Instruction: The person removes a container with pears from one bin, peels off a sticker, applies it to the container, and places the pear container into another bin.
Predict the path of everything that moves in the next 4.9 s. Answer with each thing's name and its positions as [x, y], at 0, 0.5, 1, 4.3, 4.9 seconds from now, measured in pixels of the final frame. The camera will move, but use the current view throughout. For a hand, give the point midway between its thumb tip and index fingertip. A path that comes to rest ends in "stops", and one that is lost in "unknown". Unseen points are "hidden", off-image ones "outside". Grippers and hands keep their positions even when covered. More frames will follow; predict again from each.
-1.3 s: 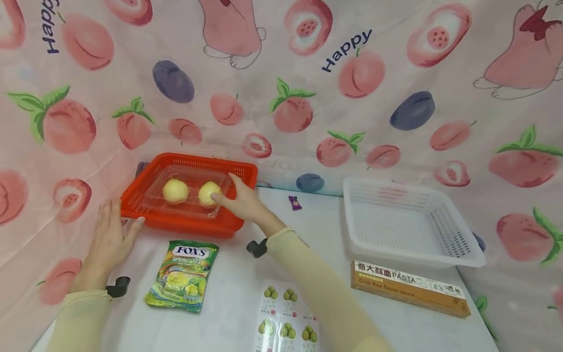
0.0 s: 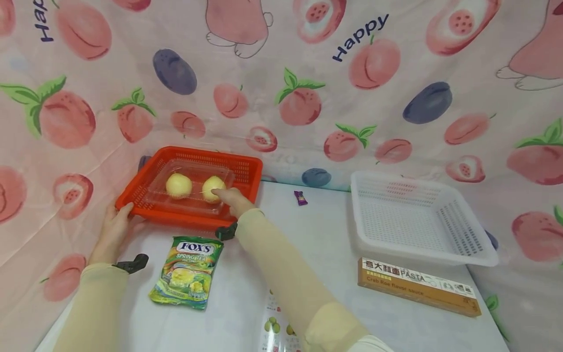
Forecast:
clear plastic container with two pears: [191, 184] [190, 184] [191, 176] [302, 226] [301, 226]
right hand: [220, 192] [217, 190] [222, 182] [336, 230] [337, 229]

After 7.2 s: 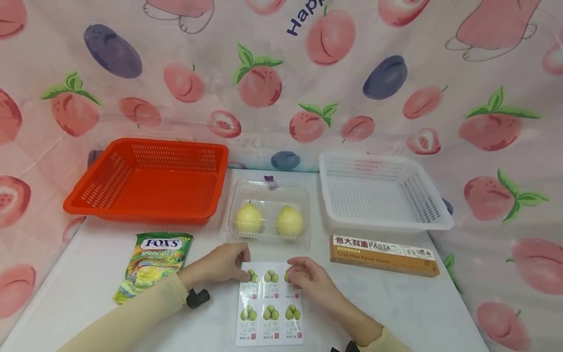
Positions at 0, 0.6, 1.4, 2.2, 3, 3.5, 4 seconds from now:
single pear sticker: [250, 283] [250, 283] [257, 281] [255, 279] [267, 251] [276, 205] [276, 195]
left hand: [250, 270] [255, 266] [255, 265] [246, 265] [260, 250] [271, 206] [272, 194]
right hand: [290, 265] [279, 267] [269, 274] [267, 272] [279, 245] [286, 201] [286, 190]

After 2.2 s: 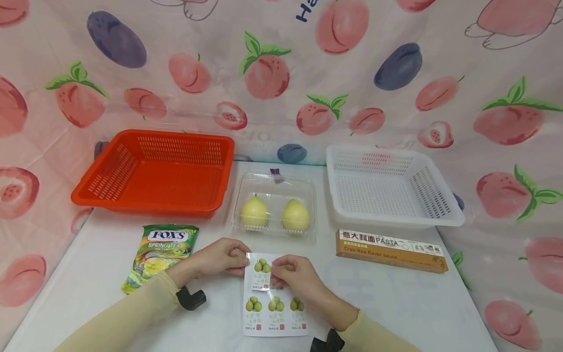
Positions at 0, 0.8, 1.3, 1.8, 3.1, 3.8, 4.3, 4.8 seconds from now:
single pear sticker: [261, 274] [274, 246] [282, 200] [282, 189] stops
left hand: [251, 259] [266, 245] [277, 201] [278, 189] [271, 195] [272, 196] [274, 198] [266, 203]
right hand: [273, 266] [285, 240] [293, 196] [292, 184] [285, 192] [285, 191] [286, 192] [296, 192]

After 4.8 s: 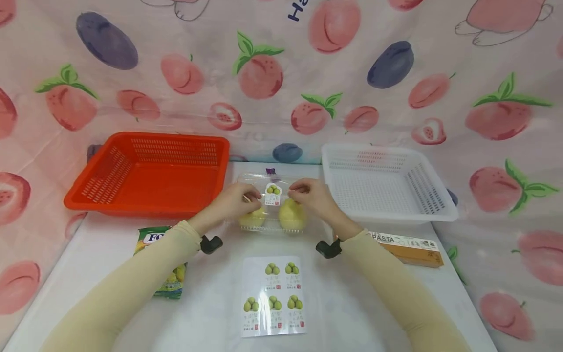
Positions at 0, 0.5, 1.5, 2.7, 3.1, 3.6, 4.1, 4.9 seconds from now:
clear plastic container with two pears: [272, 206] [272, 206] [272, 206] [273, 203] [278, 197] [307, 169] [366, 156] [385, 174]
left hand: [262, 203] [230, 211] [233, 210] [238, 207] [239, 202] [270, 173] [326, 155] [357, 167]
right hand: [292, 192] [381, 179] [452, 200] [444, 199] stops

